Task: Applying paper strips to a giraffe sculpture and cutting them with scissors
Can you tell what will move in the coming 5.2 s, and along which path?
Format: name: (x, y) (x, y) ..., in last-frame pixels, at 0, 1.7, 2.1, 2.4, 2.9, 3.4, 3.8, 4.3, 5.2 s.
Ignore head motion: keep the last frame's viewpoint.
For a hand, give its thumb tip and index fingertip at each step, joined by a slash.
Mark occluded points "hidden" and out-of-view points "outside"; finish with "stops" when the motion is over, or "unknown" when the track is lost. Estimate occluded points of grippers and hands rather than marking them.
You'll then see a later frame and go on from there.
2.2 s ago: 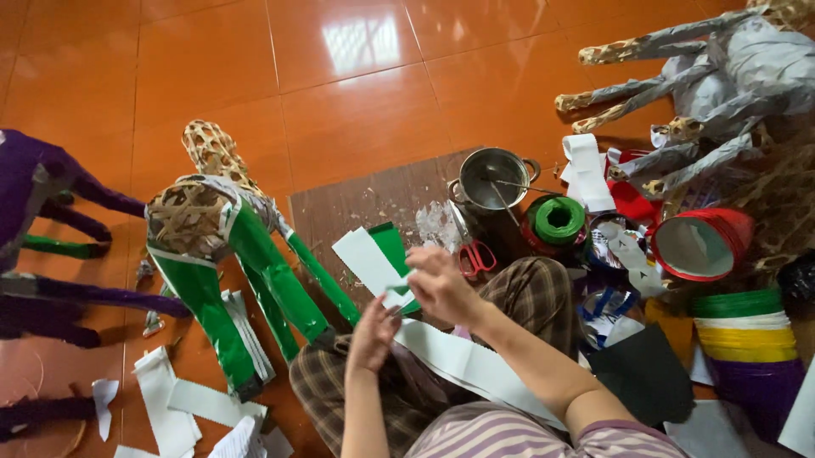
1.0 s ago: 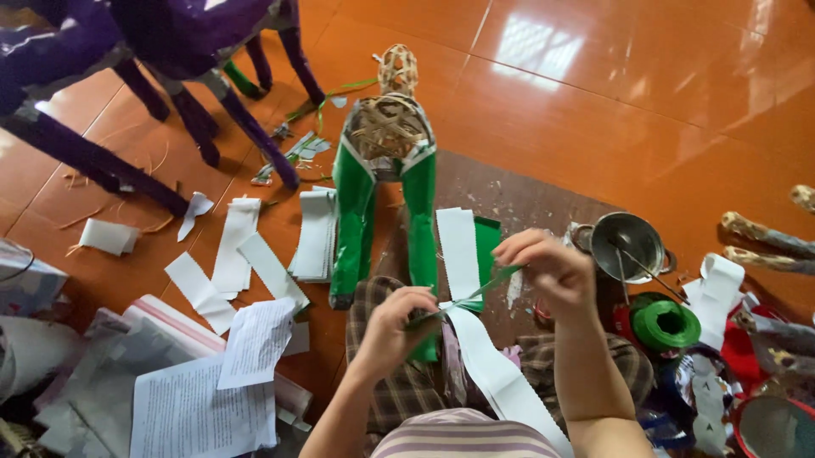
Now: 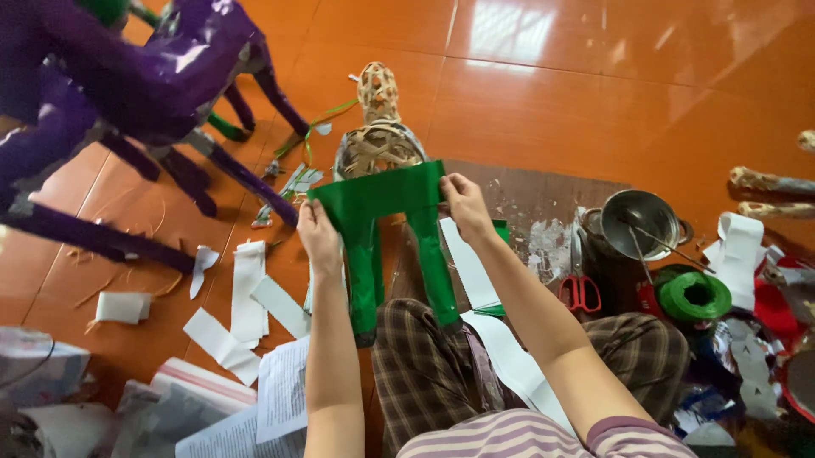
green paper strip with white back: (378, 193) (370, 188) (349, 193) stops
green paper strip with white back: (469, 267) (469, 267) (469, 267) (469, 267) (451, 259) (457, 265) (460, 274) stops
thin wooden glue stick: (641, 256) (641, 256) (641, 256) (641, 256) (641, 256) (641, 256) (641, 256) (616, 242) (457, 260)
left hand: (319, 198)/(329, 206) (307, 248)/(306, 240) (330, 334)/(347, 331) (408, 327)/(408, 316) (441, 285)/(445, 282) (449, 298)/(450, 294) (458, 305)/(457, 301) (454, 303)/(449, 293) (452, 300)/(450, 297)
right hand: (440, 176)/(434, 184) (441, 185)/(422, 166) (631, 138)/(639, 136) (729, 122)/(779, 103) (468, 301)/(470, 290) (475, 296)/(476, 294) (497, 303)/(498, 291) (620, 276)/(619, 259) (483, 283)/(472, 271)

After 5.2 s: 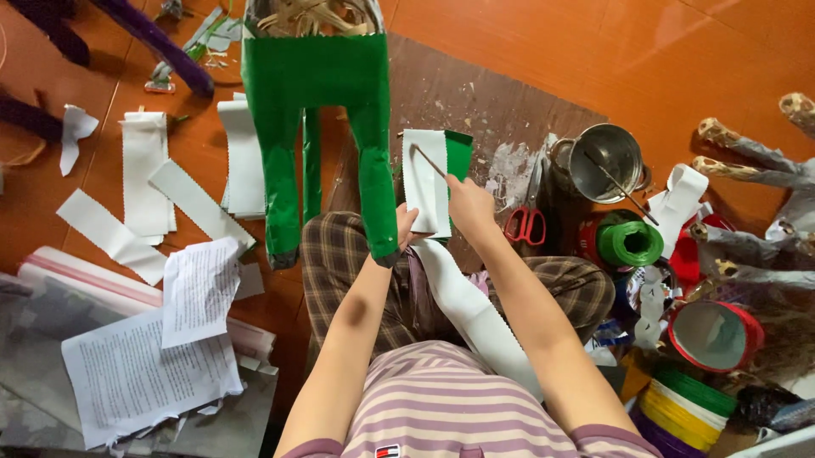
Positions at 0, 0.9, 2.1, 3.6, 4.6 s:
green paper strip with white back: (425, 181) (429, 182) (431, 188) (530, 246) outside
thin wooden glue stick: (433, 165) (459, 250) (442, 174) (581, 172) (581, 172)
left hand: (415, 206)/(412, 202) (417, 204)/(415, 198) (419, 216)/(418, 200) (462, 222)/(464, 195) (187, 18)/outside
right hand: (457, 194)/(446, 179) (487, 290)/(478, 276) (460, 213)/(453, 192) (505, 226)/(508, 222) outside/(399, 17)

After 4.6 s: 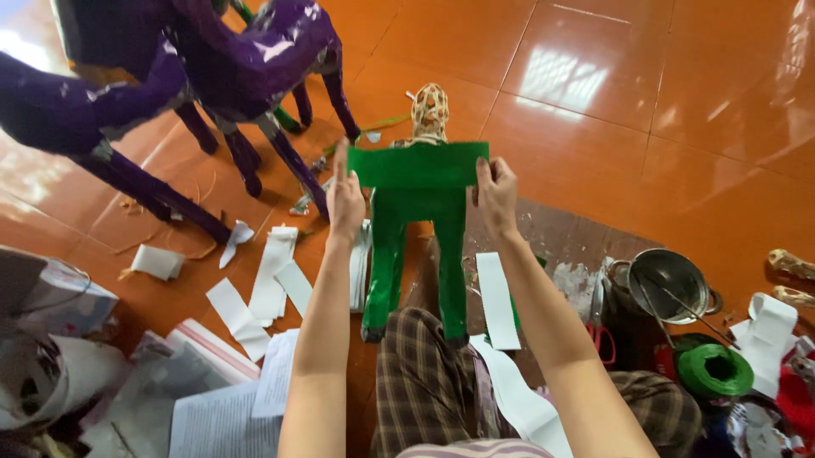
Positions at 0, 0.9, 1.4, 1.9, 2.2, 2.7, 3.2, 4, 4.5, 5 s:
woven bamboo giraffe with green legs: (420, 193) (420, 193) (420, 193) (439, 188) (434, 192) (446, 173) (466, 149) (605, 159) (601, 166) (594, 179)
green paper strip with white back: (418, 201) (418, 201) (418, 201) (437, 209) (432, 213) (443, 196) (460, 173) hidden hidden hidden
green paper strip with white back: (418, 164) (430, 176) (433, 177) (434, 180) (429, 184) (436, 167) (451, 142) hidden hidden hidden
left hand: (354, 177)/(348, 143) (371, 192)/(378, 166) (380, 194)/(387, 175) (386, 195)/(399, 200) (380, 201)/(390, 206) (373, 191)/(387, 202) (417, 277)/(403, 245) (545, 196)/(528, 182) (540, 218)/(528, 212) (525, 254)/(510, 246)
right hand: (482, 159)/(475, 177) (478, 175)/(473, 165) (477, 184)/(470, 167) (478, 193)/(478, 178) (479, 204)/(480, 186) (483, 207)/(463, 208) (462, 292)/(478, 237) (549, 262)/(560, 242) (557, 265)/(567, 248) (556, 268)/(567, 252)

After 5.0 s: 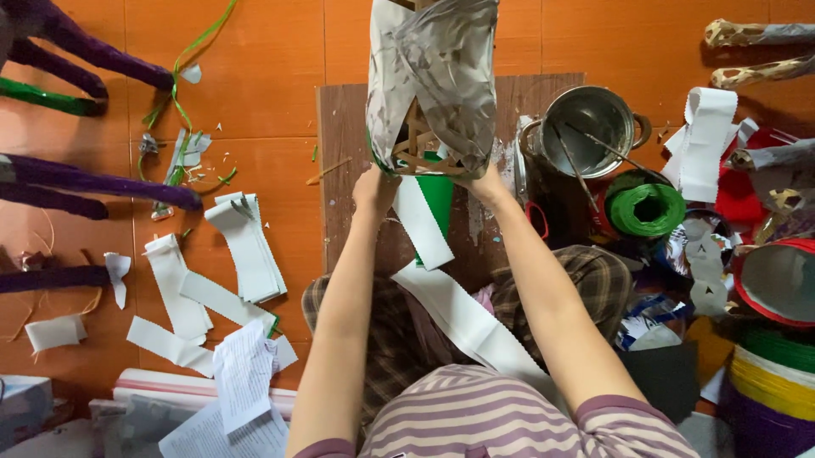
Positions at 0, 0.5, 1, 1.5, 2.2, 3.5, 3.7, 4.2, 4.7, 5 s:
woven bamboo giraffe with green legs: (433, 70) (405, 70) (402, 65) (389, 74) (396, 86) stops
green paper strip with white back: (422, 223) (422, 223) (422, 223) (422, 223) (396, 232) (394, 232) (393, 235) (389, 231) (380, 228) (378, 224)
thin wooden glue stick: (574, 168) (574, 168) (574, 168) (574, 168) (574, 168) (558, 167) (548, 175) (568, 154) (571, 157) (576, 150)
left hand: (405, 181)/(386, 177) (461, 84)/(443, 35) (451, 69)/(440, 28) (434, 54)/outside (376, 252)/(384, 247) (387, 262)/(386, 258) (390, 255)/(390, 253) (386, 253)/(383, 248) (383, 252)/(379, 242) (383, 250)/(377, 241)
right hand: (441, 185)/(450, 157) (440, 181)/(449, 154) (446, 183)/(453, 162) (445, 191)/(461, 152) (413, 262)/(420, 252) (561, 204)/(558, 190) (551, 216)/(554, 205) (570, 213)/(563, 206) (571, 211)/(568, 202) (575, 205)/(573, 194)

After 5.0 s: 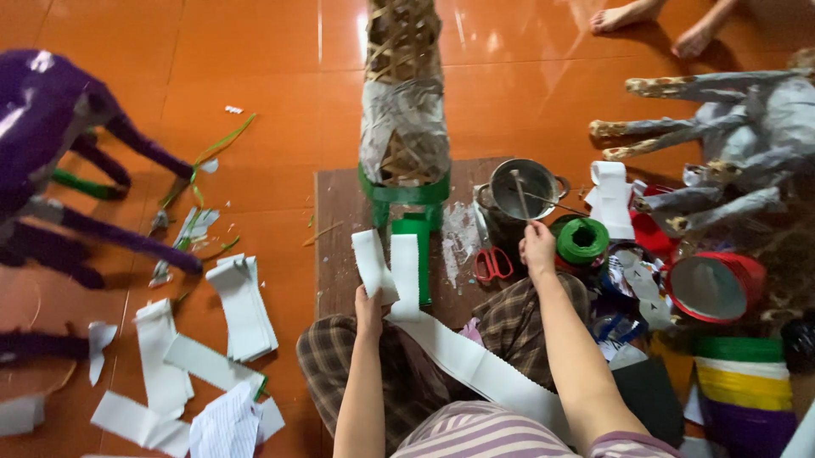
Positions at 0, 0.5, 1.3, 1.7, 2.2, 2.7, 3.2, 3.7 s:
green paper strip with white back: (373, 263) (361, 266) (361, 266) (361, 264) (354, 253) (364, 271) (356, 272) (351, 279)
thin wooden glue stick: (522, 198) (530, 206) (367, 253) (395, 274) (396, 309) (369, 260) (435, 225) (508, 186)
left hand: (378, 286)/(371, 282) (375, 289)/(365, 283) (382, 295)/(375, 288) (380, 293)/(381, 284) (385, 286)/(379, 281) (403, 303)/(385, 294) (365, 292)/(376, 288) (362, 291)/(359, 286)
right hand: (530, 227)/(527, 223) (530, 255)/(524, 242) (383, 269)/(383, 264) (429, 297)/(415, 288) (435, 330)/(425, 319) (398, 277)/(390, 270) (430, 296)/(427, 281) (522, 225)/(520, 215)

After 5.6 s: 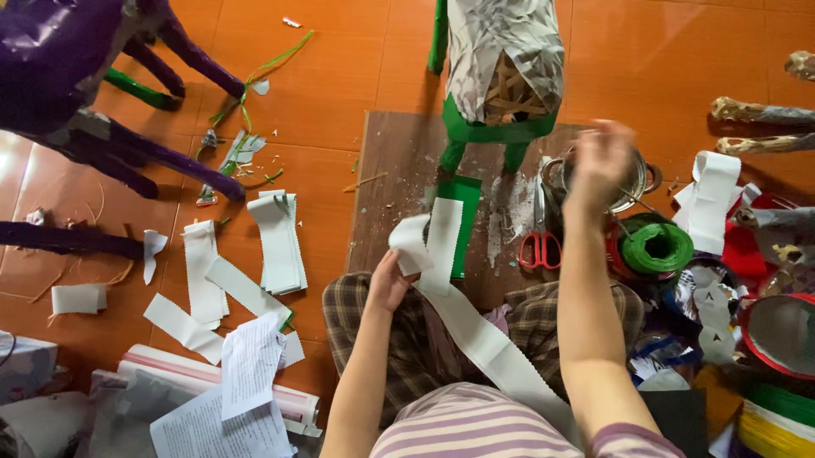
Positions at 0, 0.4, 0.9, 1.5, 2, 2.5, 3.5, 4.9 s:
woven bamboo giraffe with green legs: (504, 57) (491, 52) (438, 92) (399, 113) stops
green paper strip with white back: (500, 131) (489, 138) (428, 189) (402, 199) (402, 199) (402, 199) hidden hidden
green paper strip with white back: (410, 242) (360, 255) (372, 256) (422, 245) (415, 267) (418, 248) (441, 211) (437, 208)
left hand: (396, 252)/(404, 241) (345, 263)/(347, 245) (354, 264)/(358, 244) (391, 261)/(402, 255) (406, 280)/(411, 269) (365, 260)/(357, 253) (369, 162)/(376, 169) (364, 173)/(366, 144)
right hand: (587, 145)/(599, 131) (490, 144)/(506, 125) (454, 201)/(461, 180) (430, 247)/(421, 244) (432, 270)/(421, 256) (470, 253)/(465, 238) (495, 179)/(488, 188) (495, 161)/(500, 123)

